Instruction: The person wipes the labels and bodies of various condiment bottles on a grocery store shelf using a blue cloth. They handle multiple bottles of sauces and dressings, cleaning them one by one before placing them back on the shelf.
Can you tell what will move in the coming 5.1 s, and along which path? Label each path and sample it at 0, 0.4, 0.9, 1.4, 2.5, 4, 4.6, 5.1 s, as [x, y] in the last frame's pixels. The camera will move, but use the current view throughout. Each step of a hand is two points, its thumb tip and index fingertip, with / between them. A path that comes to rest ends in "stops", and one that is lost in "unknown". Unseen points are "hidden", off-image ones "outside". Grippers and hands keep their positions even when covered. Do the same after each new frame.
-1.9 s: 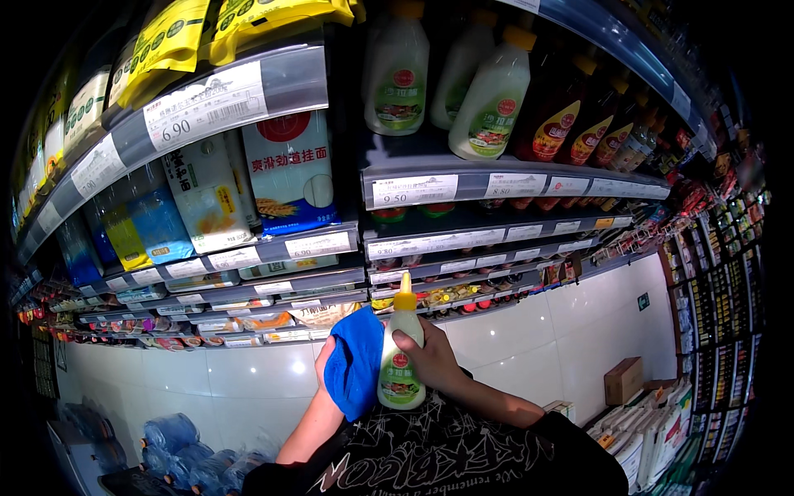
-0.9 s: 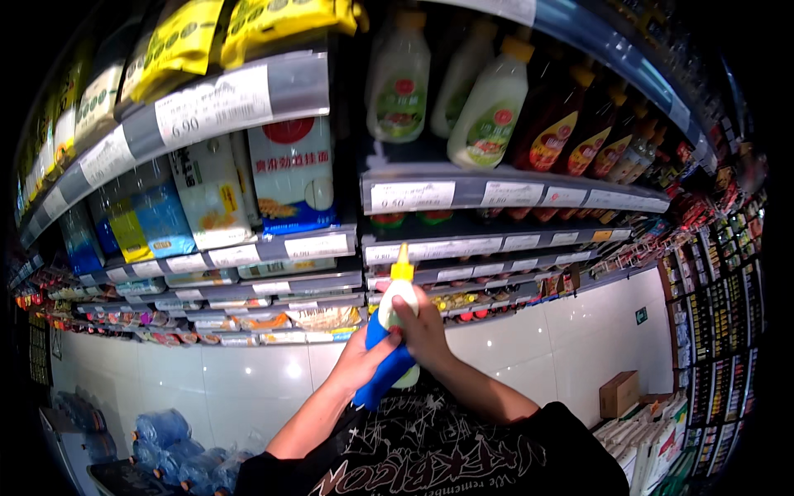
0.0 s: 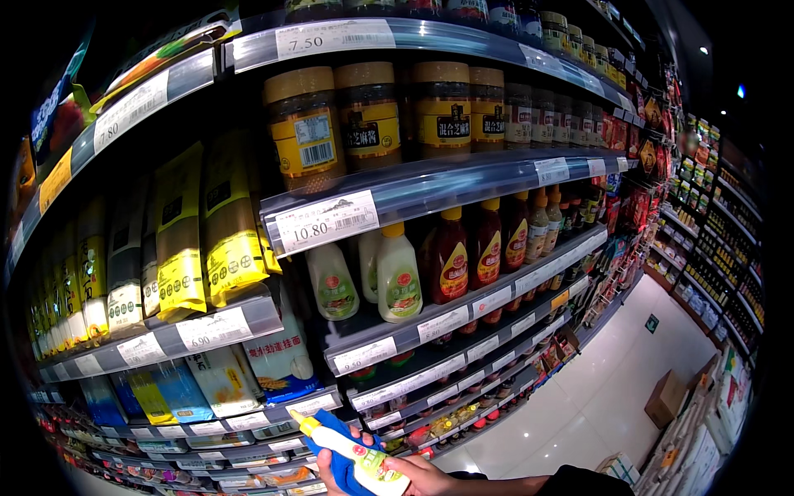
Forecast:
blue cloth: [341, 453] [362, 468] [398, 495] [368, 490] [366, 494] outside outside outside
white dressing bottle with yellow cap: [360, 461] [360, 445] [406, 460] [373, 473] [337, 297] [342, 292] stops
left hand: [318, 451]/[347, 429] [374, 452]/[371, 426] [411, 490]/[398, 451] [346, 456]/[364, 451] [346, 470]/[370, 478] [379, 474]/[394, 490] [475, 488]/outside [542, 482]/[551, 495]
right hand: [386, 462]/[372, 472] [397, 476]/[393, 441] [385, 452]/[380, 446] [352, 492]/[345, 475] [319, 271]/[338, 268] outside [653, 468]/[664, 438] unknown

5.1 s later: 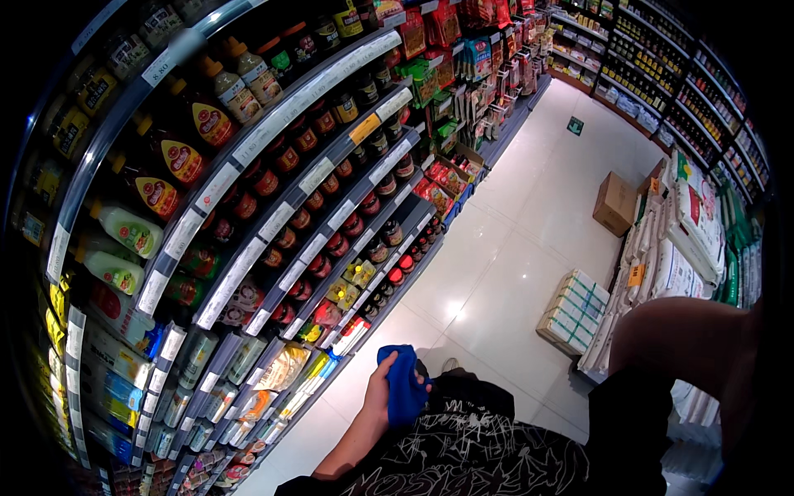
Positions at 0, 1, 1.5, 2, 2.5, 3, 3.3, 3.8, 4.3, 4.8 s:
blue cloth: [402, 384] [425, 272] [482, 267] [562, 256] [537, 215] [509, 219] [514, 225] [524, 231] [523, 216] [500, 195]
carton with green straps: [573, 312] [573, 312] [573, 312] [573, 312] [573, 312] [573, 312] [573, 312] [565, 304] [565, 291] [542, 258]
left hand: [393, 354]/[412, 368] [424, 260]/[433, 269] [480, 240]/[493, 260] [555, 229]/[569, 247] [520, 198]/[548, 201] [501, 214]/[511, 209] [506, 219]/[515, 219] [511, 231]/[525, 227] [512, 215]/[524, 213] [488, 190]/[499, 191]
right hand: [722, 221]/[733, 200] [724, 224]/[730, 210] [729, 183]/[732, 160] [724, 209]/[729, 162] [595, 180]/[589, 170] [592, 217]/[592, 222] [567, 225]/[569, 227] [575, 294]/[564, 289] [562, 283]/[555, 283] [544, 252]/[534, 253]

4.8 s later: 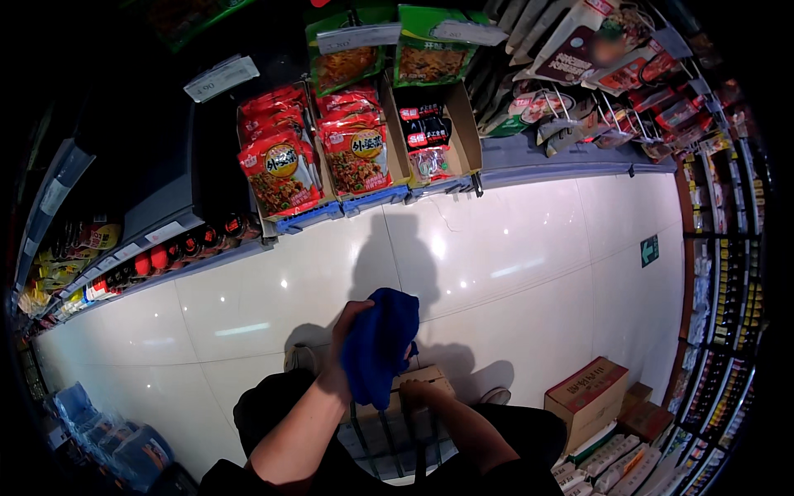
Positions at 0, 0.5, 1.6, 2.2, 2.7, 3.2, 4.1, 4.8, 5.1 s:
blue cloth: [380, 345] [361, 283] [243, 234] [307, 260] [208, 351] [303, 275] [278, 313] [201, 276] [210, 256]
carton with green straps: [397, 424] [408, 410] hidden hidden hidden hidden hidden [299, 396] [299, 396]
red pickled vegetable packet: [283, 174] [283, 174] [283, 174] [283, 174] [283, 174] [283, 174] [282, 177] [264, 185] [194, 318]
left hand: [358, 304]/[401, 320] [344, 236]/[379, 255] [302, 204]/[296, 184] [298, 233]/[319, 203] [158, 326]/[180, 281] [284, 227]/[338, 215] [295, 281]/[288, 282] [192, 252]/[202, 243] [183, 275]/[212, 241]
right hand: [410, 418]/[403, 392] [424, 406]/[417, 383] [417, 375]/[420, 364] [425, 373]/[429, 363] [378, 377]/[380, 369] [373, 352]/[377, 347] [288, 166]/[306, 128] [260, 156]/[267, 149] [213, 350]/[178, 291]

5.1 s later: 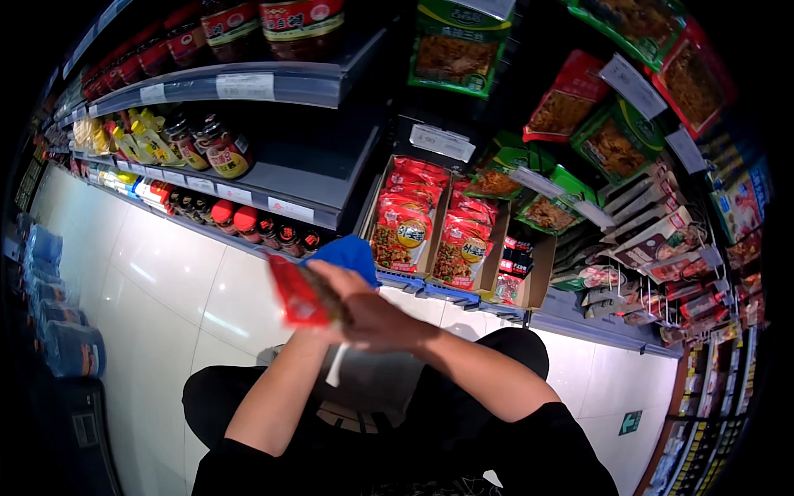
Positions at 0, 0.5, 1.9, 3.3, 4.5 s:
blue cloth: [345, 258] [320, 291] [274, 248] hidden [309, 283]
red pickled vegetable packet: [305, 295] [329, 232] [299, 293] [301, 278] [324, 302]
left hand: [311, 255]/[350, 248] [311, 275]/[322, 236] [258, 231]/[276, 212] [269, 252]/[307, 245] [288, 256]/[326, 238]
right hand: [315, 333]/[311, 265] [338, 300]/[339, 209] [305, 258]/[278, 244] [317, 277]/[305, 242] [329, 244]/[321, 229]

